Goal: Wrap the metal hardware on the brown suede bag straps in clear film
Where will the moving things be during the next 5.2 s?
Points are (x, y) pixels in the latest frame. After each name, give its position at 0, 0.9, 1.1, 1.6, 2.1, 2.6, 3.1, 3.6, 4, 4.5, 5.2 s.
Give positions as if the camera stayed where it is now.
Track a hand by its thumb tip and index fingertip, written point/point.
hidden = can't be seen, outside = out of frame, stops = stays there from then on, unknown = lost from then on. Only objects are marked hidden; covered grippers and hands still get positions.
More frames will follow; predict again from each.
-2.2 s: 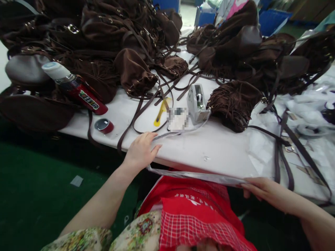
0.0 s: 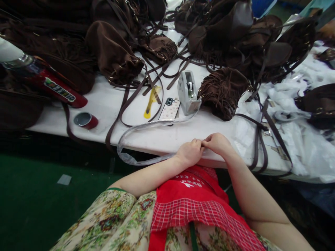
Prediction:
brown bag strap in clear film sleeve: (125, 156) (124, 154) (124, 154) (126, 154) (124, 153) (124, 151) (127, 151) (124, 151) (127, 151) (130, 154) (136, 152)
left hand: (204, 149)/(200, 146) (200, 150)/(201, 146) (201, 150)/(202, 146) (200, 147)/(199, 147) (198, 147)/(200, 145) (196, 144)/(195, 143) (193, 145)/(193, 145) (188, 148)/(189, 147) (189, 148)/(190, 148) (187, 150)/(189, 150) (186, 151)/(188, 150)
right hand: (203, 142)/(206, 147) (207, 150)/(202, 151) (207, 150)/(202, 151) (208, 144)/(208, 146) (203, 144)/(205, 148) (198, 140)/(196, 138) (197, 139)/(198, 139) (194, 142)/(191, 142) (194, 142)/(195, 141) (192, 143)/(191, 140) (190, 141)/(192, 139)

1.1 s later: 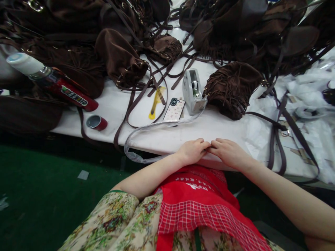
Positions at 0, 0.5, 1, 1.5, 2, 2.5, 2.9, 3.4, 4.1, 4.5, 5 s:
brown bag strap in clear film sleeve: (130, 154) (132, 154) (130, 153) (130, 151) (133, 151) (131, 151) (133, 151) (136, 154) (141, 152) (141, 151) (145, 150)
left hand: (207, 151)/(208, 147) (206, 148)/(205, 148) (204, 148)/(206, 146) (201, 145)/(201, 144) (198, 146)/(199, 146) (193, 149)/(195, 148) (193, 149)/(195, 149) (191, 151)/(194, 151) (190, 152)/(193, 151) (185, 152)/(189, 149) (189, 152)/(190, 147)
right hand: (214, 151)/(209, 152) (215, 145)/(215, 147) (209, 145)/(212, 149) (204, 140)/(201, 139) (203, 139)/(204, 139) (200, 142)/(196, 143) (200, 143)/(200, 142) (197, 143)/(196, 141) (195, 142)/(197, 140) (195, 144)/(193, 144) (194, 144)/(194, 142)

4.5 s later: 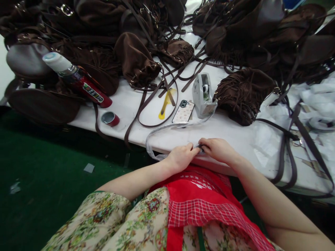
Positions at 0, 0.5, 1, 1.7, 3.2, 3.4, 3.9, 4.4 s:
brown bag strap in clear film sleeve: (150, 149) (153, 149) (156, 148) (162, 150) (176, 151) (175, 149) (197, 152) (202, 153)
left hand: (193, 154)/(197, 151) (196, 153)/(198, 149) (195, 153)/(196, 153) (200, 151)/(198, 150) (200, 152)/(200, 151) (196, 156)/(197, 144) (188, 153)/(187, 151) (188, 152)/(188, 152)
right hand: (203, 146)/(201, 146) (202, 146)/(201, 144) (201, 146)/(202, 141) (202, 144)/(203, 141) (204, 145)/(203, 141) (205, 145)/(203, 140) (224, 147)/(224, 143) (226, 148)/(226, 142)

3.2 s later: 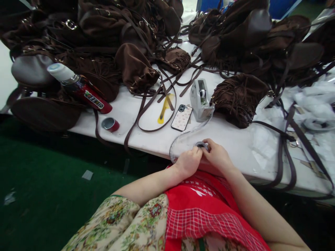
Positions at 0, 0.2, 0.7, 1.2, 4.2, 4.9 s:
brown bag strap in clear film sleeve: (175, 155) (175, 153) (196, 156) (201, 157) (286, 183) (288, 185)
left hand: (199, 156)/(200, 155) (195, 160)/(196, 148) (187, 157)/(186, 155) (187, 155)/(187, 155) (219, 126)/(218, 129) (235, 142)/(227, 141)
right hand: (203, 148)/(202, 144) (203, 148)/(202, 144) (223, 150)/(223, 146) (225, 151)/(225, 145) outside outside

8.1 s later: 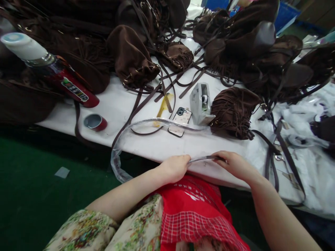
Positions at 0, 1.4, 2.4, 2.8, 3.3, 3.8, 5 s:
brown bag strap in clear film sleeve: (116, 160) (121, 152) (122, 153) (120, 155) (121, 148) (121, 149) (125, 151)
left hand: (189, 164)/(188, 165) (205, 159)/(201, 151) (202, 158)/(201, 159) (203, 155)/(204, 153) (203, 155)/(206, 154) (204, 155)/(203, 155) (203, 153)/(200, 152)
right hand: (215, 161)/(210, 160) (209, 154)/(203, 151) (206, 154)/(206, 157) (210, 157)/(205, 158) (212, 160)/(206, 159) (212, 158)/(207, 156) (205, 149)/(204, 148)

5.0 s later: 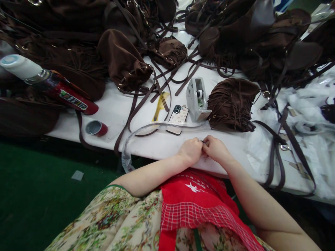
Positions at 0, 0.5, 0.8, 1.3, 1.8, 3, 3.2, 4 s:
brown bag strap in clear film sleeve: (126, 153) (124, 153) (124, 152) (129, 155) (132, 156) (137, 149) (138, 146) (148, 142)
left hand: (202, 149)/(199, 148) (198, 149)/(196, 150) (196, 156)/(198, 151) (197, 155)/(196, 156) (196, 158)/(197, 158) (192, 162)/(198, 156) (194, 162)/(195, 160) (196, 163)/(197, 163)
right hand: (204, 144)/(204, 144) (200, 144)/(200, 143) (202, 147)/(200, 147) (202, 150)/(201, 147) (201, 150)/(200, 147) (201, 154)/(197, 153) (200, 153)/(197, 151) (201, 155)/(200, 151)

